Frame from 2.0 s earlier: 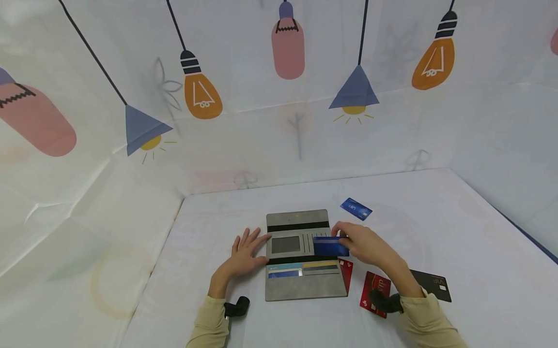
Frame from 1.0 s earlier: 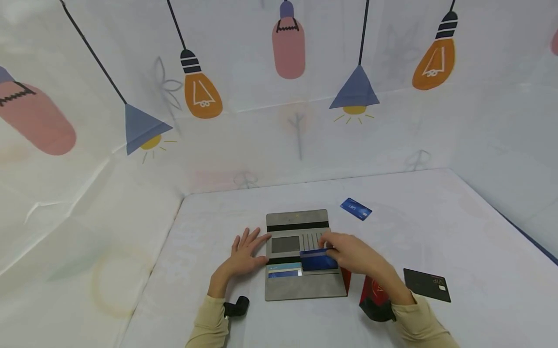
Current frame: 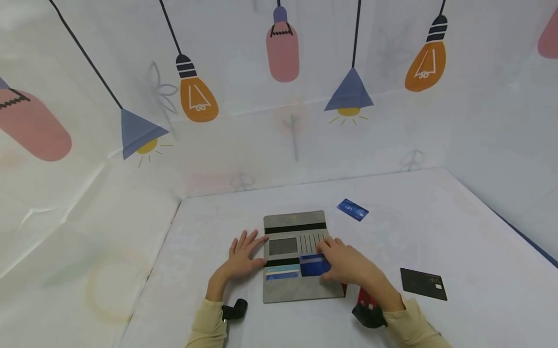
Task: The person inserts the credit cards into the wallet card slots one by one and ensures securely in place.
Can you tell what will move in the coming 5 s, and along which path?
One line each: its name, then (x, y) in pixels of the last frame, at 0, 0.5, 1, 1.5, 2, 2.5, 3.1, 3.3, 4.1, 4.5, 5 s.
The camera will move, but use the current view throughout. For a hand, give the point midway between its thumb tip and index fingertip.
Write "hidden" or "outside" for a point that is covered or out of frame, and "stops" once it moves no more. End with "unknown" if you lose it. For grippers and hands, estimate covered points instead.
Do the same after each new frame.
gray wallet: (300, 255) (300, 255) (298, 254) (295, 250) (296, 250) (295, 249) (287, 244) stops
dark blue striped card: (317, 265) (316, 267) (315, 264) (312, 260) (312, 262) (312, 264) (304, 258) stops
red VIP card: (344, 288) (344, 288) (344, 288) (344, 288) (344, 288) (344, 288) (327, 281) (324, 269) (330, 265) stops
right hand: (320, 272) (321, 283) (319, 278) (317, 271) (319, 276) (319, 278) (310, 269) (319, 266) (332, 267) stops

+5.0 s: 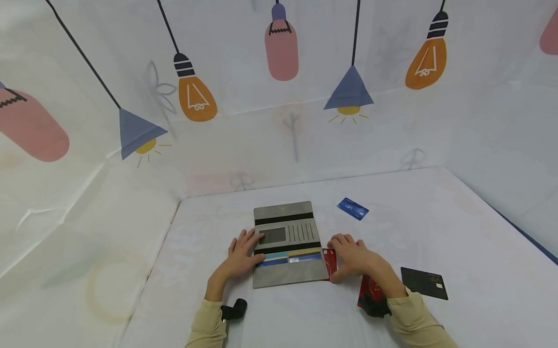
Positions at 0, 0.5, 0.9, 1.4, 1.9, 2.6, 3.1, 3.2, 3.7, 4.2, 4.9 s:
red VIP card: (330, 264) (335, 259) (337, 253) (335, 249) (332, 232) (304, 227) (301, 226) (300, 226) (300, 227) (301, 229) (292, 231)
right hand: (332, 268) (342, 265) (342, 255) (342, 241) (344, 230) (318, 228) (314, 225) (313, 227) (308, 231) (311, 230) (304, 237)

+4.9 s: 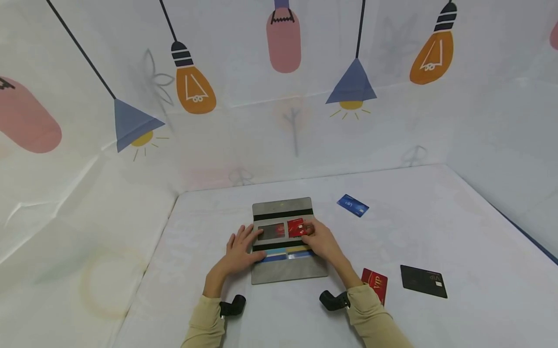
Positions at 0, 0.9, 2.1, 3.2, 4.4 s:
red VIP card: (292, 228) (284, 230) (273, 231) stops
right hand: (304, 234) (299, 234) (290, 236) (313, 220) (360, 212)

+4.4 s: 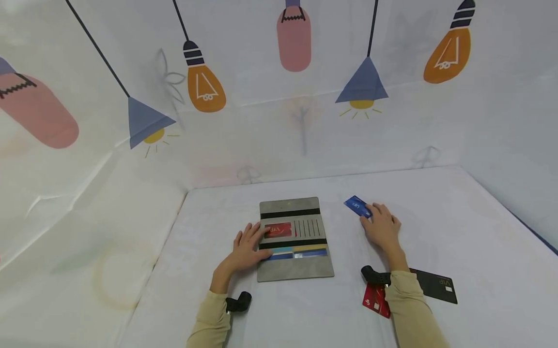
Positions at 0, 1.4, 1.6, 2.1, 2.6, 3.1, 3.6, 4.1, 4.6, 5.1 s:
bright blue card: (359, 207) (348, 209) (345, 207) (327, 213) (316, 221) (315, 224) (312, 228) (310, 228) (307, 228) (302, 228)
right hand: (369, 213) (360, 214) (356, 213) (336, 216) (325, 223) (321, 227) (319, 231) (317, 230) (308, 232) (300, 231)

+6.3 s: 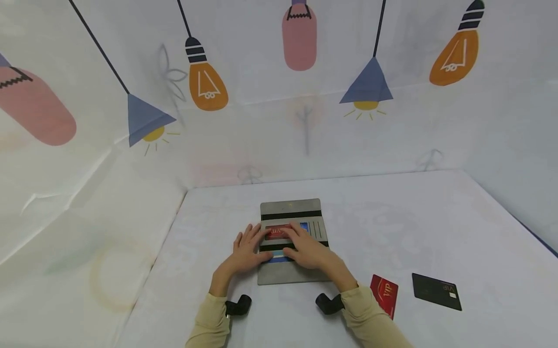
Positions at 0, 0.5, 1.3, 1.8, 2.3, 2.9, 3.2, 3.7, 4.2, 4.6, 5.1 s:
red VIP card: (384, 295) (384, 295) (384, 295) (389, 309) (386, 305) (377, 282) (373, 269) (356, 247) (341, 234) (333, 228) (324, 228)
right hand: (284, 242) (319, 246) (363, 279) (389, 300) (386, 294) (379, 283) (375, 271) (360, 252) (345, 239) (338, 231) (331, 232)

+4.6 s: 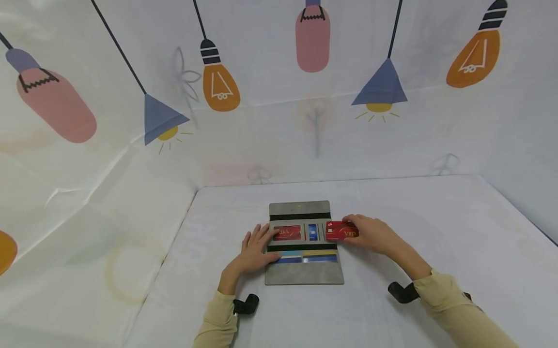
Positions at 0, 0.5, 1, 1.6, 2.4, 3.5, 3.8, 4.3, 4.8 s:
red VIP card: (342, 231) (334, 230) (330, 232) (328, 231) (328, 232) (325, 231) (325, 231) (323, 231) (320, 231)
right hand: (347, 234) (340, 234) (333, 236) (328, 235) (339, 235) (333, 237) (333, 237) (330, 238) (322, 237)

